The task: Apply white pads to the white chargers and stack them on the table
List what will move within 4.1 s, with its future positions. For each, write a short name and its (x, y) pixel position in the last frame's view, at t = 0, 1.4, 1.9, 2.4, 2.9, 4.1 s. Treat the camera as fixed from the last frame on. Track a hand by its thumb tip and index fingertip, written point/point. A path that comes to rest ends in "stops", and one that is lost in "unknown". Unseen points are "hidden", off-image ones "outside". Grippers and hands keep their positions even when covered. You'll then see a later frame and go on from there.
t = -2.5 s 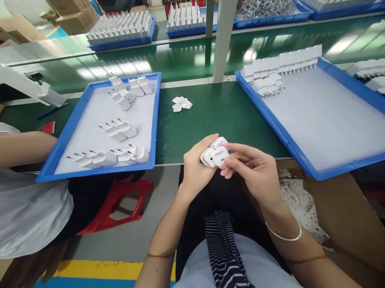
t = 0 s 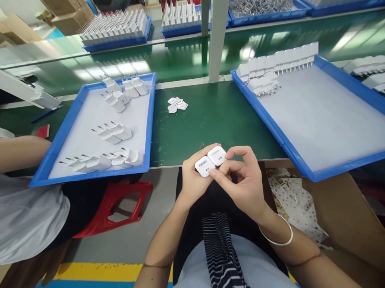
pair of white chargers: (210, 162) (113, 96) (118, 104) (124, 114) stops
pair of white chargers: hidden hidden (251, 87) (253, 84) (260, 120) (167, 155)
left hand: (222, 167)/(218, 147) (153, 97)/(146, 90) (139, 128)/(150, 117) (182, 196)/(188, 184) (249, 156)/(235, 130) (177, 155)/(171, 143)
right hand: (210, 172)/(225, 162) (289, 114)/(292, 98) (253, 77)/(258, 69) (252, 84)/(255, 76) (250, 136)/(278, 95) (167, 97)/(171, 97)

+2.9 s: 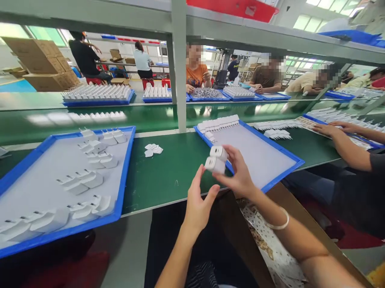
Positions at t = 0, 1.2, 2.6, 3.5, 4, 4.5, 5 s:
pair of white chargers: (217, 160) (147, 197) (186, 198) (186, 200) (187, 200) (183, 200) (183, 204)
left hand: (214, 186)/(203, 168) (158, 195)/(152, 185) (189, 196)/(186, 183) (191, 198)/(190, 185) (191, 197)/(190, 185) (195, 200)/(190, 186) (191, 201)/(188, 189)
right hand: (214, 172)/(221, 145) (150, 146)/(153, 145) (191, 198)/(189, 183) (190, 198)/(191, 181) (189, 196)/(192, 181) (195, 184)/(193, 182) (192, 195)/(191, 181)

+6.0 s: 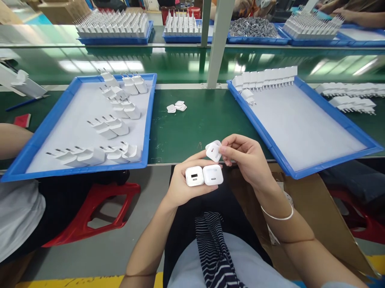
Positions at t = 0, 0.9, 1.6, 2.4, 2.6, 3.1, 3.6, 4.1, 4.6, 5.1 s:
pair of white chargers: (204, 175) (203, 166) (203, 163) (202, 155) (201, 154) (202, 158) (206, 158) stops
white pad with logo: (213, 174) (210, 163) (210, 160) (206, 149) (206, 149) (207, 154) (211, 149) stops
white pad with logo: (214, 152) (217, 145) (219, 143) (219, 141) (218, 140) (217, 144) (214, 162) (203, 162) stops
white pad with logo: (210, 147) (210, 149) (212, 145) (211, 139) (210, 137) (212, 141) (205, 135) stops
left hand: (219, 188)/(218, 166) (218, 181)/(213, 155) (217, 175)/(212, 152) (217, 163)/(209, 145) (216, 162)/(208, 145) (218, 168)/(212, 148) (213, 159)/(209, 143) (207, 157)/(208, 144) stops
right hand: (217, 149)/(223, 150) (222, 141)/(222, 144) (219, 148)/(217, 141) (220, 148)/(219, 129) (221, 150)/(218, 135) (223, 149)/(219, 143) (220, 176)/(212, 165) (210, 173)/(205, 164) (211, 171)/(206, 164) (212, 171)/(208, 167)

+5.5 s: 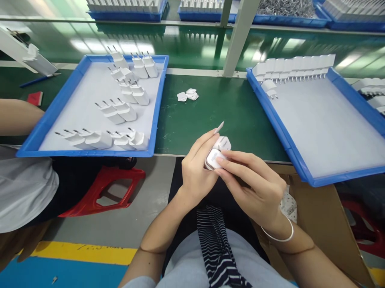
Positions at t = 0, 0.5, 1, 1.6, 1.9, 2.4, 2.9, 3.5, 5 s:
pair of white chargers: (217, 154) (218, 154) (218, 154) (218, 156) (220, 160) (223, 160) (220, 158) (223, 161) (217, 159)
white pad with logo: (223, 144) (224, 144) (224, 145) (227, 151) (230, 157) (231, 155) (230, 153) (233, 156) (225, 155)
white pad with logo: (215, 158) (214, 158) (214, 159) (211, 160) (212, 163) (215, 164) (213, 163) (214, 166) (208, 161)
white pad with logo: (220, 126) (220, 127) (220, 127) (227, 132) (232, 136) (233, 135) (228, 133) (232, 137) (226, 138)
left hand: (218, 154)/(223, 138) (221, 154)/(223, 138) (218, 154)/(223, 138) (230, 160)/(227, 141) (231, 164)/(235, 145) (231, 162)/(234, 145) (226, 159)/(230, 143) (226, 160)/(234, 146) (229, 162)/(228, 146)
right hand: (221, 169)/(217, 164) (222, 168)/(216, 166) (222, 168)/(215, 166) (223, 168)/(226, 151) (219, 171)/(222, 152) (215, 169)/(231, 142) (209, 172)/(234, 137) (212, 164)/(234, 130) (214, 164)/(231, 131)

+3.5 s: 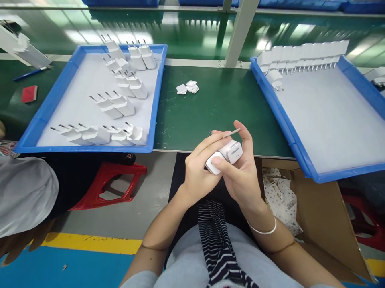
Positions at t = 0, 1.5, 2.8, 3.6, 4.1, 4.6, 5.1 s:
pair of white chargers: (224, 158) (217, 155) (151, 136) (130, 132) (117, 129) stops
white pad with logo: (234, 151) (226, 151) hidden hidden hidden hidden hidden
white pad with logo: (214, 162) (208, 157) hidden hidden hidden hidden hidden
white pad with logo: (233, 132) (227, 133) (154, 114) (186, 124) (201, 130) stops
left hand: (227, 156)/(235, 141) (230, 158)/(229, 142) (149, 138)/(158, 131) (138, 119)/(124, 123) (201, 142)/(202, 134) stops
right hand: (212, 160)/(235, 125) (214, 160)/(232, 125) (241, 137)/(237, 126) (297, 99)/(290, 91) (252, 57)/(259, 58) unknown

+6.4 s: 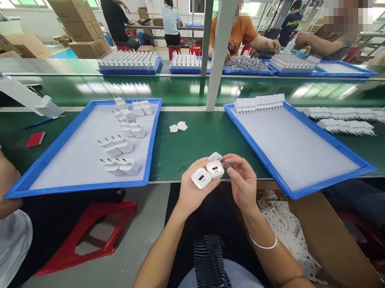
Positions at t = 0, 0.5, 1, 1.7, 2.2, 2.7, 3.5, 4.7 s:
pair of white chargers: (208, 174) (210, 188) (205, 182) (211, 190) (213, 192) (214, 193) (206, 190) (165, 194)
white pad with logo: (215, 157) (221, 167) (217, 164) (218, 181) (220, 183) (220, 185) (211, 182) (173, 188)
left hand: (220, 179)/(216, 164) (222, 195)/(222, 178) (220, 191)/(218, 172) (212, 188)/(217, 174) (215, 190)/(219, 175) (215, 190)/(220, 177) (216, 192)/(212, 175) (179, 201)/(175, 181)
right hand: (225, 169)/(226, 163) (226, 166)/(217, 167) (218, 169)/(220, 164) (224, 186)/(222, 174) (226, 187)/(223, 176) (224, 191)/(234, 179) (213, 187)/(218, 175) (174, 129)/(176, 129)

